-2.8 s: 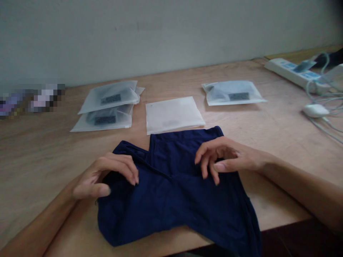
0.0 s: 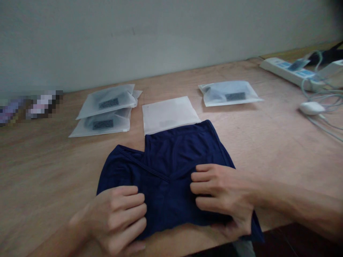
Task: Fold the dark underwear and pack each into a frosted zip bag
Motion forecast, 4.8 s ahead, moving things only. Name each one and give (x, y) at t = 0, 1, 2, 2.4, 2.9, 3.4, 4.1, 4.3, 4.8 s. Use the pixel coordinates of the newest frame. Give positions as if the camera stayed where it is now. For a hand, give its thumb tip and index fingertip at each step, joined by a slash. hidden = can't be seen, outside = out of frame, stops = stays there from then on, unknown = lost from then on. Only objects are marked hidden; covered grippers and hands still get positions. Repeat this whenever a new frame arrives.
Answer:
navy blue underwear: (174, 182) (174, 181) (170, 154) (170, 152) (168, 155) (171, 154) (171, 155) (171, 155) (174, 155)
left hand: (150, 239)/(137, 231) (98, 205)/(130, 173) (111, 143)/(111, 135) (117, 144)/(118, 135) (150, 191)/(160, 162) (144, 220)/(164, 177) (151, 202)/(161, 163) (151, 193)/(160, 163) (136, 164)/(143, 154)
right hand: (214, 227)/(212, 211) (235, 196)/(218, 179) (215, 127)/(215, 118) (212, 126)/(211, 116) (194, 159)/(183, 142) (206, 149)/(197, 130) (196, 147)/(192, 127) (200, 140)/(197, 128) (201, 135)/(199, 126)

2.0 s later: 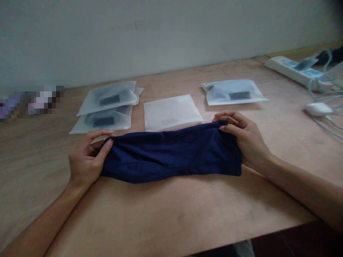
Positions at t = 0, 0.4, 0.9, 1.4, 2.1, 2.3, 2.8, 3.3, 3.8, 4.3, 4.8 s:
navy blue underwear: (171, 153) (171, 151) (169, 153) (173, 152) (172, 153) (172, 153) (176, 154) (178, 157) (194, 159) (188, 164) (189, 164)
left hand: (112, 140)/(112, 132) (118, 141)/(119, 132) (150, 190)/(162, 160) (145, 218)/(165, 176) (152, 201)/(162, 162) (152, 192)/(162, 161) (136, 162)/(144, 152) (137, 168)/(150, 154) (140, 193)/(159, 179) (146, 201)/(162, 177) (141, 196)/(156, 178)
right hand: (219, 126)/(218, 116) (215, 125)/(215, 115) (196, 158)/(185, 140) (208, 148)/(200, 128) (198, 146)/(195, 125) (202, 139)/(200, 126) (204, 134)/(202, 125) (203, 141)/(209, 137) (222, 122)/(205, 115) (207, 136)/(199, 127) (210, 141)/(201, 128)

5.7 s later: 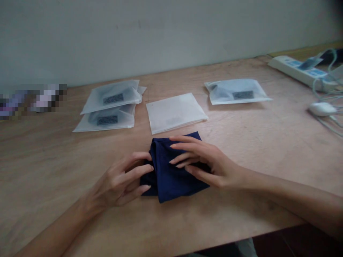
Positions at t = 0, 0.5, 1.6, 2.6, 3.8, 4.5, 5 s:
navy blue underwear: (174, 170) (175, 160) (168, 167) (180, 141) (175, 166) (173, 171) (174, 182)
frosted zip bag: (175, 113) (175, 113) (175, 113) (175, 113) (167, 120) (167, 122) (175, 127)
left hand: (146, 184)/(154, 170) (148, 178)/(159, 159) unknown
right hand: (190, 169)/(172, 148) (192, 147)/(188, 135) (194, 188)/(174, 180) (199, 149)/(187, 145) (193, 166)/(178, 160) (193, 170)/(177, 164) (192, 180)/(175, 173)

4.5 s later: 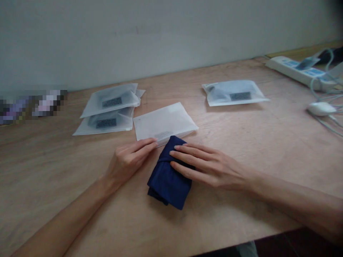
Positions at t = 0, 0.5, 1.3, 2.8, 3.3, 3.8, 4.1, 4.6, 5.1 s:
navy blue underwear: (171, 173) (172, 184) (174, 173) (182, 154) (179, 144) (172, 138) (170, 139) (167, 138) (167, 132)
frosted zip bag: (165, 124) (172, 129) hidden (176, 137) (174, 140) (174, 139) (173, 140) (169, 137) (168, 132)
right hand: (191, 172)/(175, 166) (190, 182)/(173, 176) (191, 164)/(175, 156) (196, 152)/(184, 141) (193, 154)/(182, 147) (181, 171)/(172, 154) (187, 162)/(176, 153) (195, 158)/(184, 152) (197, 142)/(194, 144)

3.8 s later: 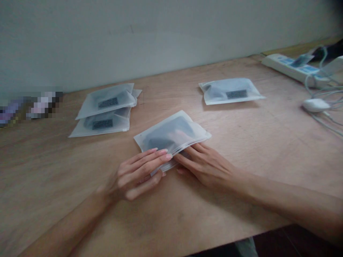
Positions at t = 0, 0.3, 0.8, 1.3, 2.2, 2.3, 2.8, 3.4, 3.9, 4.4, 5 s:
navy blue underwear: (169, 138) (167, 138) (164, 138) (164, 132) (161, 133) (160, 133) (159, 137) (158, 140) stops
frosted zip bag: (169, 139) (169, 140) (165, 137) (164, 132) (161, 133) (160, 133) (159, 137) (157, 141) stops
left hand: (159, 173)/(165, 176) (159, 173)/(165, 173) (148, 162)/(155, 159) (143, 151)/(146, 152) (146, 150)/(149, 150) (146, 151)/(151, 151) (148, 157)/(157, 155) (155, 161)/(162, 160) (155, 159)/(159, 159) (163, 160)/(166, 161) (169, 163)/(173, 163)
right hand: (179, 170)/(169, 153) (185, 161)/(174, 153) (192, 157)/(181, 152) (194, 141)/(190, 143) (193, 145)/(191, 147) (192, 146)/(190, 149) (189, 153)/(188, 155) (186, 160)/(185, 161) (186, 162)/(184, 163) (185, 158)/(183, 158) (186, 159)/(185, 164)

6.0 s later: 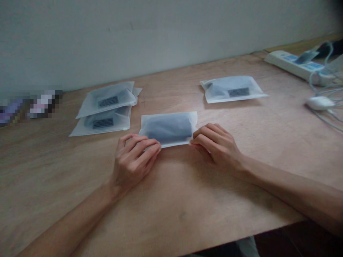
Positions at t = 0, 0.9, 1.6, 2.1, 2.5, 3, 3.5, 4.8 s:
navy blue underwear: (168, 128) (174, 123) (166, 133) (144, 111) (103, 94) (99, 103) stops
frosted zip bag: (168, 129) (174, 123) (166, 133) (143, 113) (104, 94) (100, 104) stops
frosted zip bag with dark garment: (233, 89) (233, 89) (233, 89) (233, 89) (233, 89) (233, 89) (233, 89) (203, 123)
left hand: (157, 149)/(160, 148) (143, 140)/(143, 139) (165, 163)/(173, 162) (156, 146)/(151, 137) (116, 118)/(110, 107) (153, 162)/(162, 154) (157, 161)/(168, 143) (156, 160)/(159, 133)
right hand: (194, 143)/(193, 147) (198, 133)/(199, 137) (194, 145)/(192, 148) (192, 158)/(180, 149) (187, 155)/(176, 150) (187, 155)/(174, 145) (190, 136)/(186, 125) (168, 169)/(166, 144)

